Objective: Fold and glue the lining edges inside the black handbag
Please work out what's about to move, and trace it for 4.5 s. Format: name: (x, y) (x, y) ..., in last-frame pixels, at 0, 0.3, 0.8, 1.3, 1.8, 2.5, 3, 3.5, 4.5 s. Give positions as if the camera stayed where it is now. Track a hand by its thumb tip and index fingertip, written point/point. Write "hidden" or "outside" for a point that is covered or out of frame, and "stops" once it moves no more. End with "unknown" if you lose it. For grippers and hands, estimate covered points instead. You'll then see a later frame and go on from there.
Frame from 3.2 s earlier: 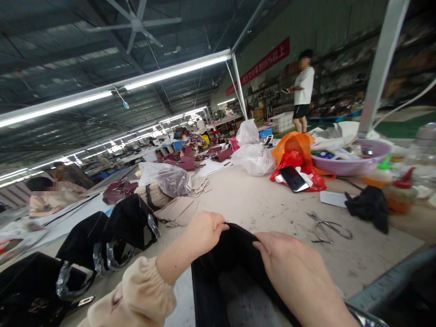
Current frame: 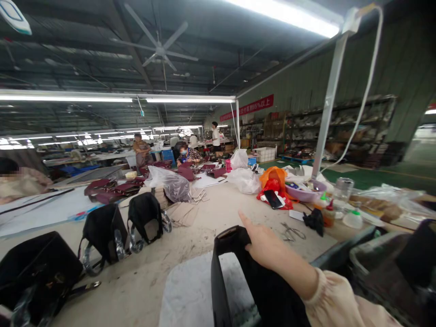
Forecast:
black handbag with open lining: (251, 283) (247, 295) (245, 285) (241, 277) (240, 277) (238, 279) (237, 281) (239, 280) (238, 268)
right hand: (251, 244)/(242, 212) (244, 251)/(237, 222) (240, 250)/(235, 222) (233, 242)/(228, 221) (231, 233)/(227, 225) (231, 237)/(229, 239) (237, 238)/(230, 245) (234, 240)/(230, 246) (229, 233)/(229, 235)

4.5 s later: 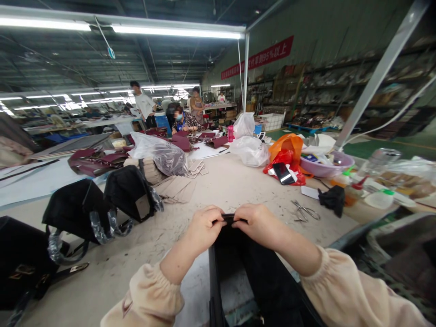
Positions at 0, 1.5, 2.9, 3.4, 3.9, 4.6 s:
black handbag with open lining: (249, 276) (246, 268) (251, 269) (251, 270) (249, 268) (251, 266)
left hand: (223, 222)/(226, 227) (224, 220)/(220, 221) (231, 217)/(228, 225) (230, 217)/(230, 221) (218, 223)/(219, 213) (228, 213)/(222, 220)
right hand: (235, 224)/(235, 226) (235, 219)/(234, 222) (239, 217)/(244, 221) (238, 215)/(240, 220) (240, 214)/(243, 220) (242, 213)/(246, 218)

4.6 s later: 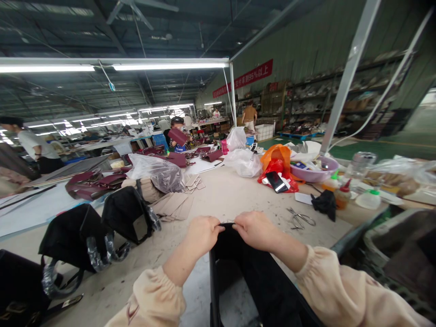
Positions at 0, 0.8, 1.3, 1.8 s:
black handbag with open lining: (247, 280) (240, 282) (248, 288) (249, 294)
left hand: (222, 227)/(217, 234) (220, 229)/(220, 238) (222, 228)/(221, 233) (223, 239)/(222, 223)
right hand: (235, 225)/(240, 230) (227, 230)/(231, 232) (236, 228)/(238, 231) (248, 246)/(244, 225)

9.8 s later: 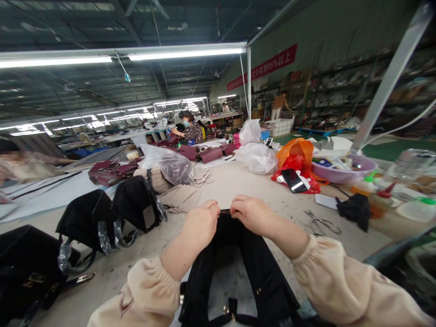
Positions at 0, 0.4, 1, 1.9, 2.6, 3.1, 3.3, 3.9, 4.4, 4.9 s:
black handbag with open lining: (233, 271) (233, 272) (233, 271) (234, 270) (236, 268) (236, 266) (236, 264) (241, 264) (241, 264) (237, 262)
left hand: (216, 214)/(218, 217) (217, 214)/(219, 217) (219, 214)/(224, 215) (222, 215)/(224, 220) (222, 215)/(224, 217) (221, 212)/(225, 214) (230, 217)/(231, 209) (231, 210)/(230, 216) (233, 211)/(231, 216) (226, 220)/(227, 214)
right hand: (235, 214)/(234, 218) (237, 212)/(236, 216) (235, 214)/(233, 215) (234, 215)/(233, 222) (235, 212)/(234, 215) (235, 210)/(235, 213) (238, 209)/(236, 213) (244, 215)/(239, 214) (239, 211)/(245, 214) (238, 210)/(244, 215)

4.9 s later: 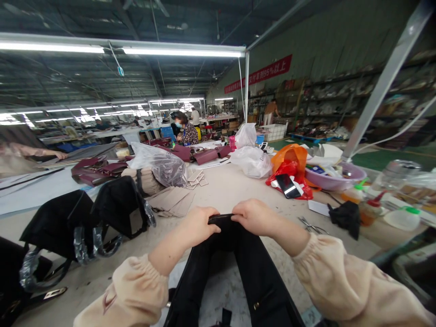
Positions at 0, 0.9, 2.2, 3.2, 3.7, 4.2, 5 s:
black handbag with open lining: (230, 277) (233, 278) (238, 275) outside outside (260, 314) (260, 310)
left hand: (220, 229)/(221, 222) (223, 218)/(216, 229) (219, 214)/(214, 223) (205, 259)/(198, 264) (219, 252)/(210, 264) (223, 255)/(215, 266) (209, 262)/(206, 280)
right hand: (233, 218)/(239, 223) (228, 224)/(229, 217) (239, 227)/(231, 200) (278, 260)/(260, 245) (240, 290)/(229, 278) (221, 253)/(217, 260) (218, 264)/(216, 267)

